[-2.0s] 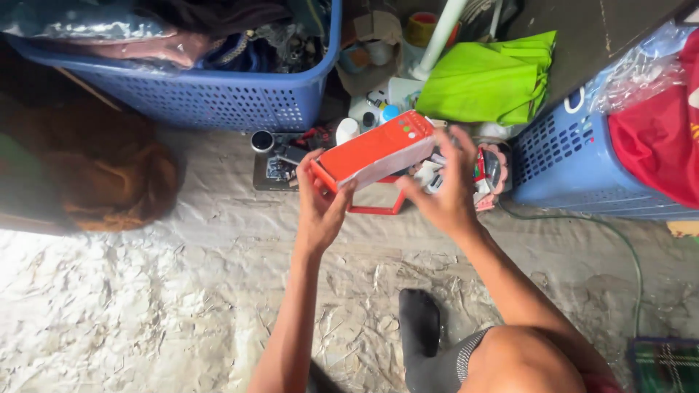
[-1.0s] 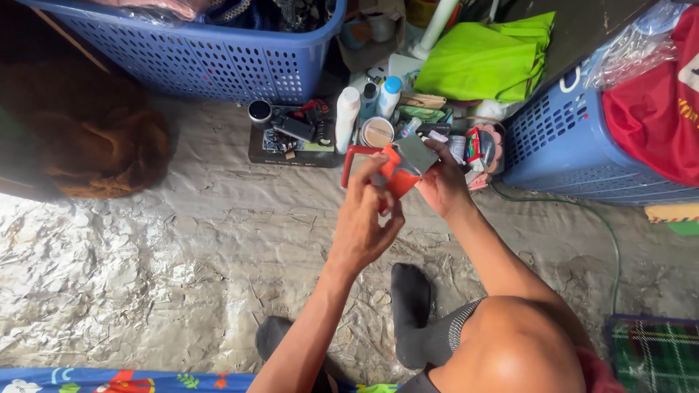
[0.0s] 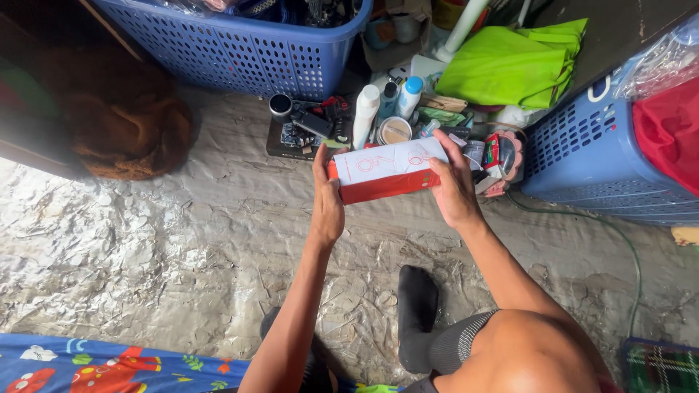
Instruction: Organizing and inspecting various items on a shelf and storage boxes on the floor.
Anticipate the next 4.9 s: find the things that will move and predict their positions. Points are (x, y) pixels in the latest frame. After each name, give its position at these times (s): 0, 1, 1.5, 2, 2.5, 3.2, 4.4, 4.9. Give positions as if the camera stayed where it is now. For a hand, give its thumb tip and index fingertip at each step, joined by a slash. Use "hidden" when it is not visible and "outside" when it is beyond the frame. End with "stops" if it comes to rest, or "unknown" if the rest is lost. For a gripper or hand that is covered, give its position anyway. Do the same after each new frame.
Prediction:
red and white carton: (388, 170) (380, 168) (453, 84) (413, 68) (386, 71) stops
taped cardboard package: (394, 33) (394, 33) (394, 33) (394, 33) (392, 28) (400, 35) (344, 170) (303, 218)
left hand: (332, 184)/(328, 144) (337, 167)/(317, 137) (375, 88)/(370, 68) (407, 35)/(391, 28) (402, 12)/(383, 7) (381, 18)/(376, 30) (306, 303)/(308, 271) (302, 312)/(294, 291)
right hand: (432, 159)/(434, 131) (422, 171)/(438, 134) (501, 89)/(513, 77) (444, 50)/(447, 54) (423, 14)/(436, 6) outside (419, 237)/(411, 226) (355, 227)/(352, 209)

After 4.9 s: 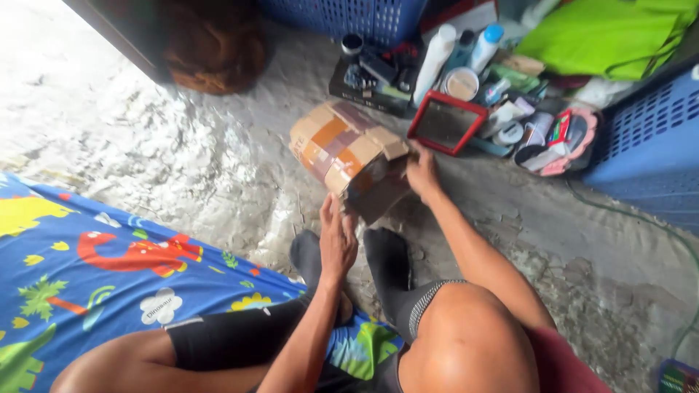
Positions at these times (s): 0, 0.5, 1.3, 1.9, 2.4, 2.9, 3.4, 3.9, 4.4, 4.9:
taped cardboard package: (352, 158) (374, 161) (377, 173) (387, 174) (383, 172) (365, 162) (361, 161) (339, 157) (334, 138) (322, 130)
left hand: (342, 218)/(338, 197) (351, 117)/(334, 122) (327, 146)/(331, 161) (320, 163)/(324, 163) (340, 154)/(339, 160) (323, 139)/(318, 145) (342, 131)/(315, 122) (338, 159)/(293, 164) (312, 190)/(295, 156) (320, 180)/(296, 145)
right hand: (407, 157)/(407, 141) (423, 161)/(412, 170) (410, 160)/(432, 165) (428, 154)/(436, 151) (411, 145)/(425, 153) (407, 154)/(419, 161) (406, 157)/(404, 143) (382, 168)/(386, 144) (400, 165)/(388, 139) (381, 169)/(358, 141)

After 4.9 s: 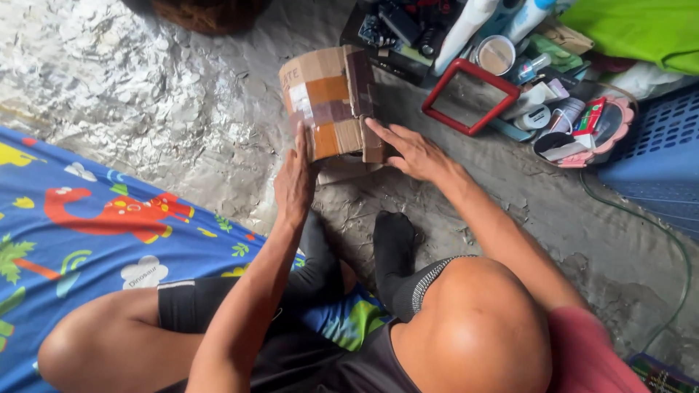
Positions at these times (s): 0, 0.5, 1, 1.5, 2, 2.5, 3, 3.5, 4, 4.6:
taped cardboard package: (330, 109) (331, 108) (329, 104) (325, 104) (324, 98) (329, 100) (331, 100) (331, 96) (334, 96) (344, 116)
left hand: (323, 168)/(298, 124) (323, 163)/(302, 124) (322, 160)/(288, 127) (308, 161)/(292, 144) (323, 171)/(281, 147) (321, 163)/(292, 151) (304, 174)/(303, 162) (323, 175)/(302, 148) (329, 162)/(314, 150) (332, 184)/(332, 183)
right hand: (393, 160)/(371, 125) (361, 174)/(351, 127) (365, 148)/(376, 113) (354, 149)/(372, 140) (374, 159)/(379, 161) (352, 156)/(366, 161) (375, 152)/(370, 155) (372, 154)/(373, 150) (365, 149)/(372, 148) (384, 168)/(383, 174)

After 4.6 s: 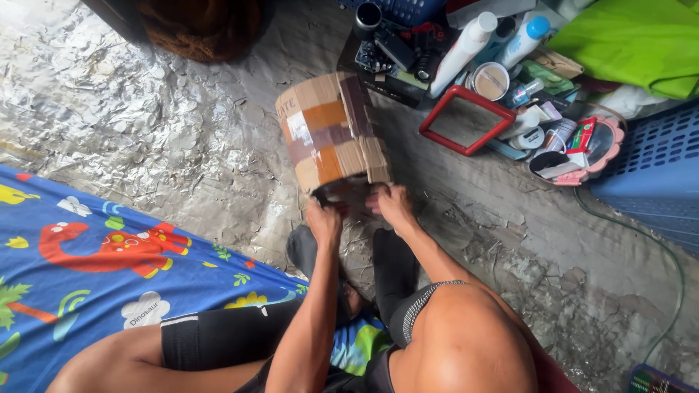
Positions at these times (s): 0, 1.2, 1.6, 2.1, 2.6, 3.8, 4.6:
taped cardboard package: (333, 136) (334, 113) (337, 112) (334, 110) (333, 115) stops
left hand: (323, 204)/(324, 202) (334, 173)/(331, 128) (337, 168)/(334, 125) (338, 177)/(333, 128) (335, 180)/(329, 130) (313, 178)/(323, 130) (325, 181)/(332, 135)
right hand: (375, 187)/(374, 193) (379, 163)/(377, 159) (382, 157)/(403, 142) (387, 153)/(386, 149) (367, 163)/(371, 161) (335, 174)/(342, 182) (386, 164)/(394, 151)

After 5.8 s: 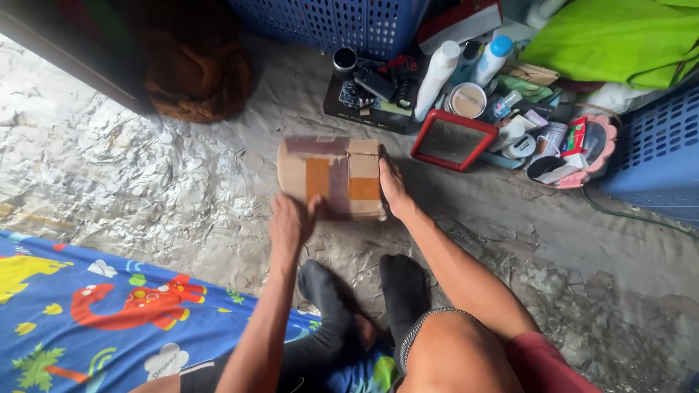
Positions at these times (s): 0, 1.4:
left hand: (303, 198)/(289, 191) (310, 164)/(284, 152)

